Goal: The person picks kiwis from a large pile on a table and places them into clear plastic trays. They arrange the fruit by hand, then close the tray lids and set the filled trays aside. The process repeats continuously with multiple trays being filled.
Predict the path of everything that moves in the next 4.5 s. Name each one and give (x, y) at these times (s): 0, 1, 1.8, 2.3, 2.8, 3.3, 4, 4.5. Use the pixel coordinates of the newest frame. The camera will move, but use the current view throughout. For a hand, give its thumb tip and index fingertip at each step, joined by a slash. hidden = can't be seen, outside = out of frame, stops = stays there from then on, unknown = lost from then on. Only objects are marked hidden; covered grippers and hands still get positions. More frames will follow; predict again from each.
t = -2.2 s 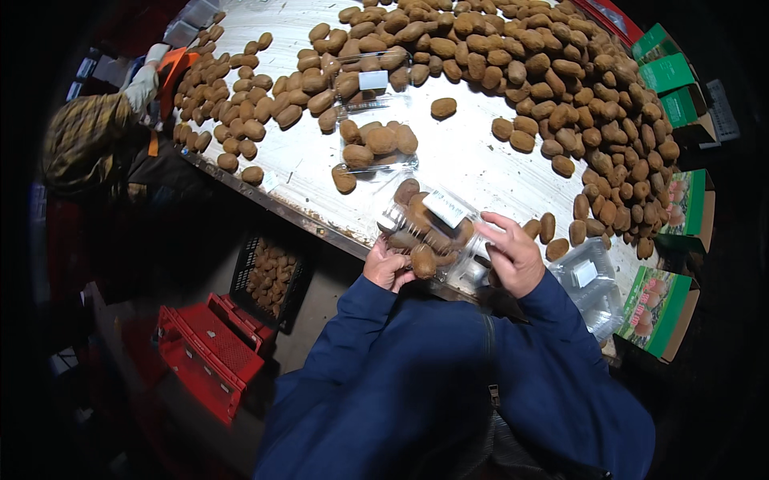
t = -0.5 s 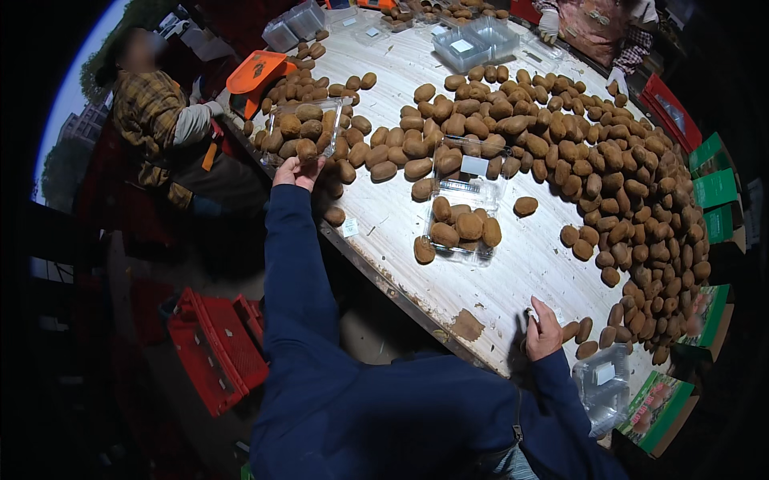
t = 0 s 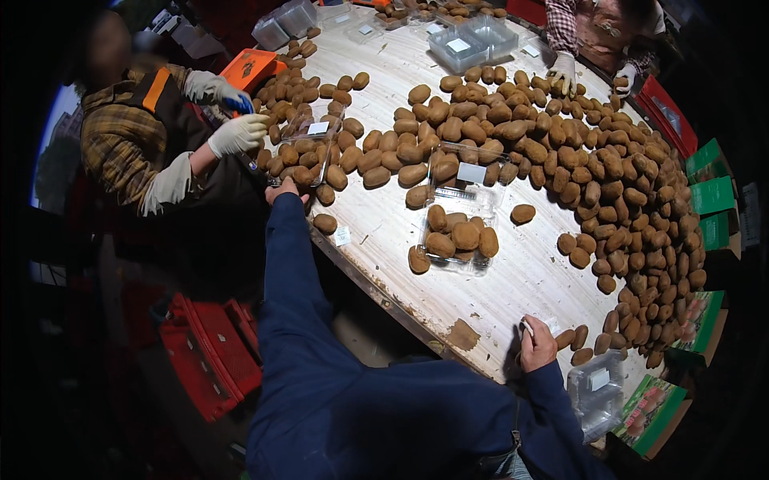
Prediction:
clear plastic clamshell tray: hidden hidden hidden hidden (643, 406) (605, 354) (548, 350) (533, 347)
clear plastic clamshell tray: (597, 394) (597, 394) (595, 394) (600, 392) (643, 403) (604, 346) (547, 343) (534, 339)
left hand: (288, 180)/(281, 183) (454, 274)/(456, 268) (545, 379)/(539, 380) (566, 379)/(554, 381) (571, 376)/(559, 380) (582, 385)/(600, 351) (534, 321)/(534, 314) (524, 316)/(519, 314)
right hand: (529, 332)/(529, 318) (562, 373)/(561, 364) (574, 402)/(574, 400) (582, 399)/(584, 401) (640, 412)/(638, 414) (615, 359)/(608, 362) (590, 327)/(604, 311) (580, 332)/(588, 319)

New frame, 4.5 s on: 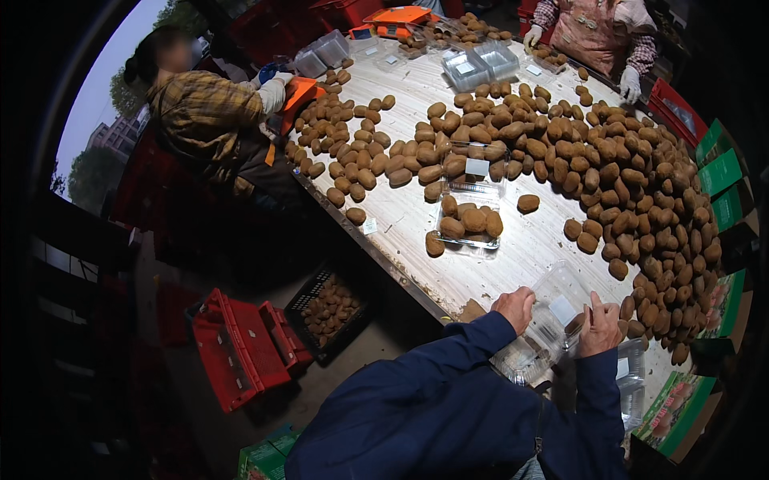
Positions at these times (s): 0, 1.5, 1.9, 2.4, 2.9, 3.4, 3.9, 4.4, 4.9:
clear plastic clamshell tray: (543, 326) (541, 320) (535, 326) (524, 336) (511, 314) (511, 280) (516, 295) (522, 299) (512, 297)
clear plastic clamshell tray: (546, 323) (541, 319) (536, 324) (528, 331) (602, 320) (669, 359) (661, 357) stops
handful of brown kiwis: (597, 332) (597, 332) (597, 332) (597, 332) (597, 332) (597, 332) (598, 325) (527, 307) (510, 312)
left hand: (532, 295)/(529, 296) (523, 295)/(525, 291) (524, 282)/(527, 295) (514, 285)/(523, 301) (499, 273)/(502, 276) (489, 248)/(493, 250) (495, 262)/(499, 264) (500, 270)/(504, 269) (486, 269)/(492, 269)
right hand: (589, 310)/(595, 294) (584, 309)/(590, 295) (586, 311)/(589, 311) (580, 330)/(583, 327) (652, 345)/(653, 346) (672, 382)/(678, 386) (595, 333)/(597, 305) (525, 326)/(533, 291) (564, 328)/(579, 313)

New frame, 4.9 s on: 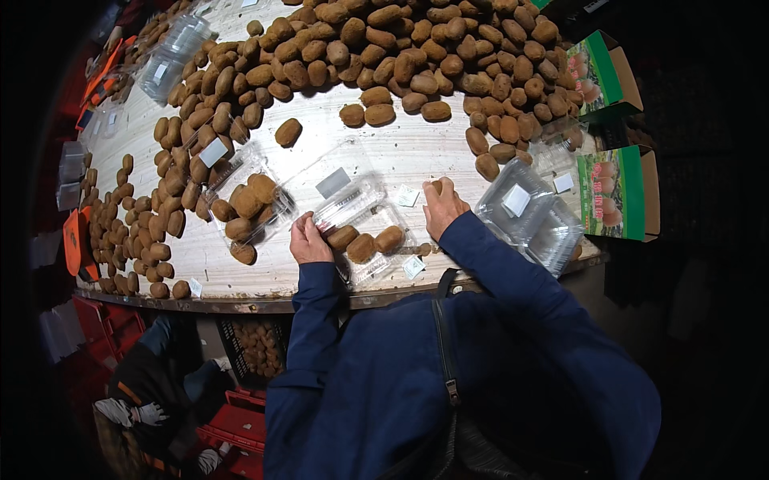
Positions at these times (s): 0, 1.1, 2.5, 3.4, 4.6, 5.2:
clear plastic clamshell tray: (353, 221) (344, 221) (321, 180) (330, 180) (295, 185) (301, 178)
brown kiwi: (436, 190) (367, 193) (367, 193) (367, 193) hidden hidden
pair of brown kiwis: (377, 106) (391, 105) (338, 188) (338, 188) hidden hidden
brown kiwi: hidden hidden (394, 167) (291, 163) stops
left hand: (308, 221)/(314, 215) (307, 233)/(312, 226) (279, 190)/(285, 184) (287, 189)/(293, 184) (265, 186)/(269, 177) (270, 186)/(274, 177)
right hand: (424, 209)/(427, 185) (386, 125)/(380, 107) (395, 185)/(395, 162) (375, 171)/(376, 151) (335, 190)/(304, 173) (292, 240)/(283, 208)

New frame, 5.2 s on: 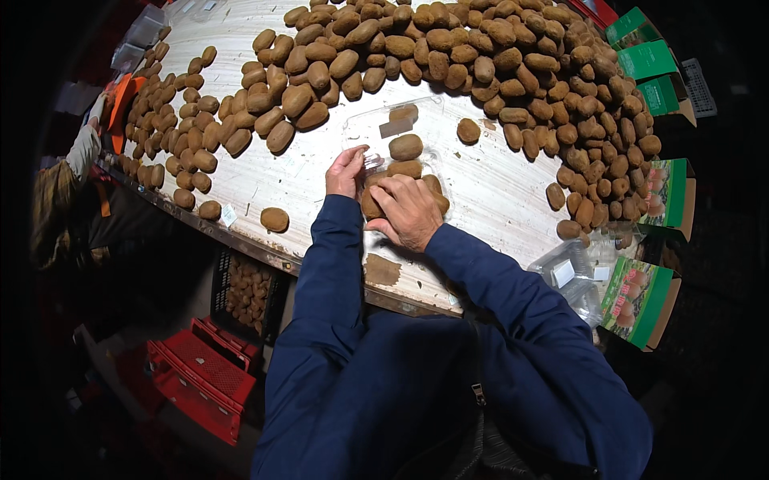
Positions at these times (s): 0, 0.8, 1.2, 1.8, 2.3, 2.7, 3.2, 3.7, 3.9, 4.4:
clear plastic clamshell tray: (399, 166) (396, 167) (398, 172) (373, 187) (278, 188) (219, 161) (233, 162) stops
clear plastic clamshell tray: (607, 254) (607, 254) (607, 254) (607, 254) (607, 254) (607, 254) (607, 254) (615, 237) (632, 234) (443, 182)
brown kiwi: (405, 148) (406, 176) (406, 188) (406, 188) (288, 215) hidden hidden hidden hidden hidden
left hand: (357, 155)/(364, 147) (366, 155)/(368, 149) (363, 178)/(360, 172) (343, 190)/(337, 191) (253, 205)/(253, 202) (195, 177)/(198, 178) (178, 164)/(179, 163) (383, 209)/(385, 210) (412, 233)/(414, 234) (407, 178)/(392, 172)
right hand: (370, 222)/(378, 188) (422, 195)/(420, 160) (440, 184)/(444, 179) (416, 200)/(418, 194) (355, 217)/(354, 212) (470, 233)/(470, 227) (537, 297)/(546, 291) (610, 224)/(610, 234) (627, 227)/(624, 232) (453, 252)/(454, 246)

